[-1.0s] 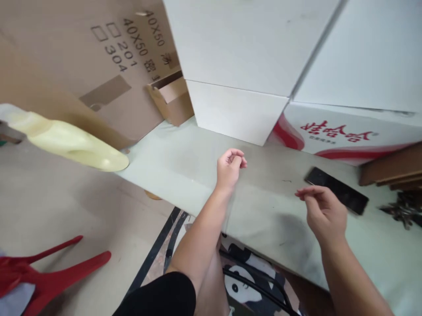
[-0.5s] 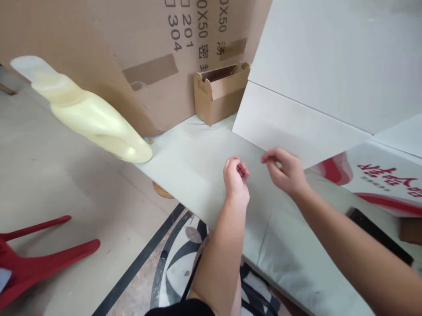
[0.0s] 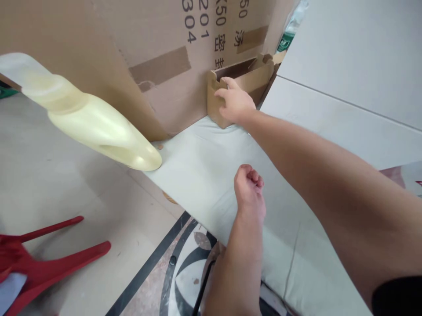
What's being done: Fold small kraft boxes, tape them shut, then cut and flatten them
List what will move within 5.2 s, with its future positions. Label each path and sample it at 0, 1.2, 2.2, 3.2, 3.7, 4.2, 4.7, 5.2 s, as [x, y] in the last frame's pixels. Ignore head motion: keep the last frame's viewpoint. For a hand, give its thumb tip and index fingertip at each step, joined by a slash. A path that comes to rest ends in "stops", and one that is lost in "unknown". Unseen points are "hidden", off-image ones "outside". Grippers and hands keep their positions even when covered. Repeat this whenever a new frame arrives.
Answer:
small kraft box with torn tape seam: [237, 88] [349, 226] outside outside outside outside outside outside
left hand: [249, 169]/[247, 174] [275, 183]/[276, 195] outside outside outside outside outside outside/[412, 216]
right hand: [222, 108]/[217, 100] outside outside outside outside outside outside outside

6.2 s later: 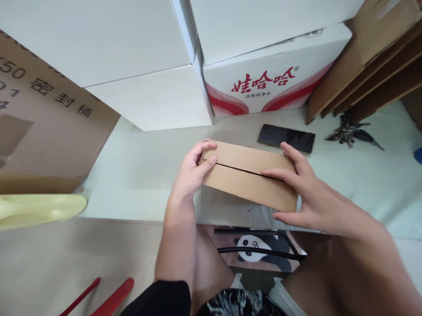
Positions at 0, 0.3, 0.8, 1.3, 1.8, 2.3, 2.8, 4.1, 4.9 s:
small kraft box with torn tape seam: [249, 176] [251, 166] [251, 167] [263, 193] [246, 153] [257, 172] [260, 183] [243, 182] [264, 179]
white utility knife: hidden hidden hidden hidden hidden hidden [277, 154] [277, 154] [387, 165]
left hand: [219, 157]/[216, 148] [216, 154]/[214, 145] [206, 155]/[212, 142] [214, 168]/[220, 150] [189, 142]/[206, 146] [204, 142]/[216, 154] unknown
right hand: [270, 212]/[264, 176] [271, 193]/[273, 176] [271, 192]/[277, 171] [300, 168]/[292, 159] [305, 173]/[291, 143] [292, 193]/[308, 157] [295, 160]/[289, 151] [295, 158]/[295, 155] [390, 150]/[413, 148]

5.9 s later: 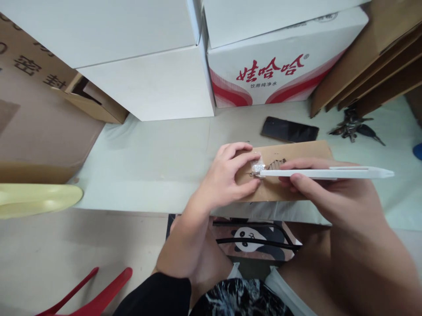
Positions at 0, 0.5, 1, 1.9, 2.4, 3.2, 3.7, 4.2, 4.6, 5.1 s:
small kraft box with torn tape seam: [280, 170] [280, 171] [280, 171] [280, 171] [280, 171] [276, 171] [258, 159] [248, 172] [252, 176] [260, 169]
white utility knife: [324, 173] [319, 175] [313, 178] [331, 174] [334, 173] [409, 174] outside [301, 168] [314, 168] hidden
left hand: [258, 180]/[262, 159] [257, 180]/[261, 160] [256, 180]/[262, 160] [259, 180]/[261, 159] [258, 179]/[261, 159] [236, 160]/[231, 150] [205, 138]/[206, 141] [193, 147]/[199, 149] [200, 150]/[203, 150] [210, 144]/[204, 139]
right hand: [284, 173]/[277, 172] [281, 175]/[275, 174] [280, 178]/[272, 178] [289, 172]/[282, 175] [295, 171]/[288, 173] outside/[381, 183] [415, 140]/[421, 154] [287, 170]/[281, 162] [327, 148]/[324, 147] [309, 182]/[281, 176]

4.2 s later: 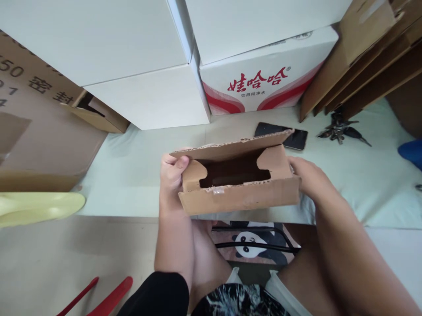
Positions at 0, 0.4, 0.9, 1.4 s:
small kraft box with torn tape seam: [237, 176] [240, 180] [246, 172] [247, 169]
left hand: [185, 155]/[193, 155] [191, 157]/[196, 156] [200, 151]/[197, 147] [223, 173]/[230, 174]
right hand: [280, 173]/[274, 166] [308, 151]/[305, 151] [289, 183]/[267, 178] [285, 173]/[269, 173]

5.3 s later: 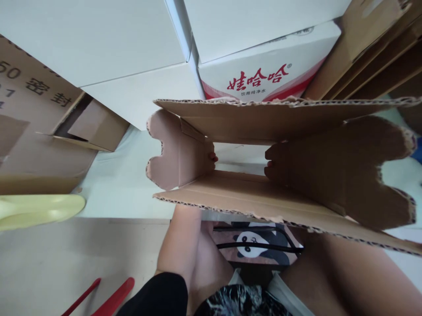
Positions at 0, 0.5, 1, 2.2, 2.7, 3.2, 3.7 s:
small kraft box with torn tape seam: hidden [212, 162] [212, 141] hidden outside outside outside
stack of flattened kraft boxes: [366, 54] [366, 54] [366, 54] [366, 54] [374, 29] [383, 22] [396, 25]

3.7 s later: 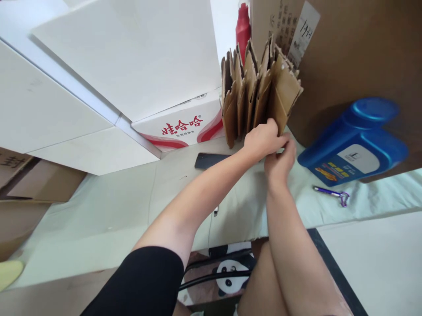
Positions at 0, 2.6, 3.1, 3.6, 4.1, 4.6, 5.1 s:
small kraft box with open flaps: [45, 181] [45, 181] [45, 181] [45, 181] [51, 189] [59, 192] [97, 176]
left hand: [287, 133]/[276, 130] [197, 198]/[194, 204] [159, 191]/[167, 206] [74, 224]/[77, 234] [65, 238]/[66, 243] [51, 251]/[53, 255] [38, 252]/[45, 258]

